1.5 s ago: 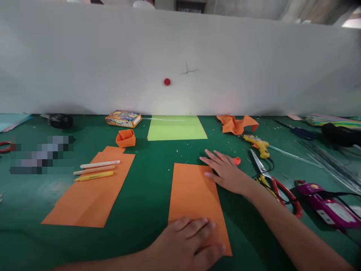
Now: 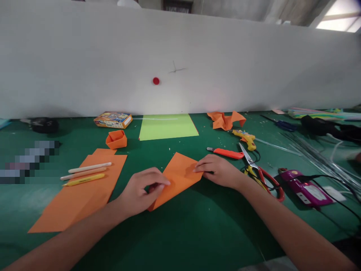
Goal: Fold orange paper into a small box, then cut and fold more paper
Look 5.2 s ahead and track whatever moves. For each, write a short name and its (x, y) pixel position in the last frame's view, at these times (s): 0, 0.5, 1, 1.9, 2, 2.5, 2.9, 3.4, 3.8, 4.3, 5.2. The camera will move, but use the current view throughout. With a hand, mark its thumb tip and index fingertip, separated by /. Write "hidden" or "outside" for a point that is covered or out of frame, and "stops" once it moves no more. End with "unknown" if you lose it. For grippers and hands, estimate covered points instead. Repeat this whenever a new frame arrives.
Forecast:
orange paper sheet: (176, 178) (185, 181) (183, 181) (178, 178) (177, 179) (176, 173) stops
left hand: (163, 183)/(169, 186) (165, 187)/(173, 190) (165, 183)/(171, 186) (182, 222)/(193, 200) (181, 223)/(193, 199) (181, 219)/(187, 194) (181, 219)/(186, 189) (183, 215)/(184, 185) stops
right hand: (202, 172)/(193, 174) (189, 200)/(173, 188) (197, 198)/(178, 199) (190, 191)/(178, 182) (190, 189)/(179, 182) (191, 186)/(178, 184) (190, 189)/(178, 186) (190, 191)/(175, 180) (190, 192)/(174, 178) (190, 192)/(176, 182) (189, 192)/(176, 181)

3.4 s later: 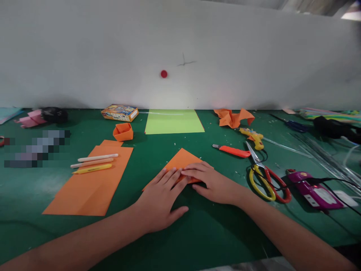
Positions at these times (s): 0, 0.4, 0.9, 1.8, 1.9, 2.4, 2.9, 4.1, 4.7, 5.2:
right hand: (194, 186)/(180, 174) (194, 187)/(179, 172) (194, 187)/(181, 175) (193, 186)/(180, 175) (193, 186)/(180, 175) (192, 187)/(180, 175) (191, 186)/(180, 176) (192, 181)/(181, 174) (197, 179)/(180, 174) (200, 179)/(181, 174)

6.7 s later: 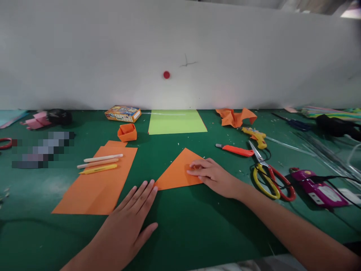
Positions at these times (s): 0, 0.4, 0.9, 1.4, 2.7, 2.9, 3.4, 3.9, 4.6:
orange paper sheet: (182, 171) (181, 171) (186, 168) (185, 165) (188, 169) stops
left hand: (156, 220)/(160, 189) (142, 200)/(146, 173) (168, 174)/(180, 166) (168, 174)/(177, 163) stops
right hand: (202, 174)/(187, 173) (201, 175)/(187, 173) (200, 176)/(187, 173) (191, 189)/(181, 182) (216, 181)/(216, 188) (219, 180)/(218, 186) (189, 196)/(178, 186) (202, 184)/(199, 188) (211, 179)/(210, 185)

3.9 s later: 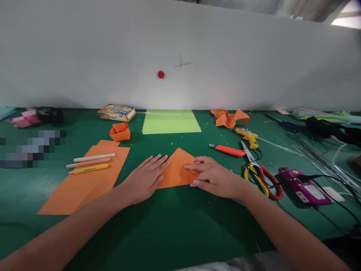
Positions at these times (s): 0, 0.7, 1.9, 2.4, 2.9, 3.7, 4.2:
left hand: (163, 175)/(170, 163) (162, 175)/(170, 163) (162, 175)/(170, 163) (148, 182)/(175, 184) (150, 182)/(154, 193) (135, 182)/(137, 196) (141, 183)/(147, 194)
right hand: (193, 184)/(190, 189) (202, 180)/(201, 185) (192, 179)/(185, 184) (193, 180)/(186, 183) (193, 179)/(187, 184) (194, 180)/(186, 183) (194, 184)/(187, 185)

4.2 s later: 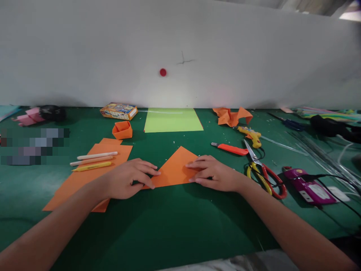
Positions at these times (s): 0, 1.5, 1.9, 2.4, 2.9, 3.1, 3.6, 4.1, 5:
left hand: (143, 181)/(149, 191) (149, 181)/(165, 189) (151, 180)/(158, 191) (136, 180)/(145, 194) (130, 182)/(138, 195) (128, 182)/(134, 194) (153, 183)/(164, 190) (159, 184)/(173, 188) (145, 182)/(152, 194)
right hand: (196, 182)/(189, 183) (185, 190)/(174, 187) (199, 182)/(190, 185) (201, 182)/(193, 186) (200, 183)/(192, 186) (200, 182)/(192, 185) (200, 182)/(192, 185) (185, 189)/(176, 187) (206, 181)/(200, 185)

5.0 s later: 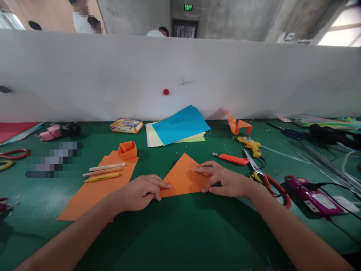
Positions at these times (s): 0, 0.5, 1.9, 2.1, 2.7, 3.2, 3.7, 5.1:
orange paper sheet: (183, 176) (182, 178) (181, 185) stops
translucent hot glue stick: hidden hidden hidden hidden (173, 107) (176, 124) (170, 123) (170, 123)
left hand: (152, 191)/(158, 203) (154, 191)/(164, 199) (150, 123)/(149, 121) (145, 120)/(145, 123) (150, 106)/(149, 106) (160, 147)/(161, 135) (159, 140)/(162, 129) unknown
right hand: (209, 190)/(204, 195) (205, 193)/(197, 194) (192, 142)/(184, 137) (192, 142)/(185, 138) (187, 144)/(180, 139) (183, 140)/(178, 134) (177, 139)/(175, 128) (195, 139)/(194, 129)

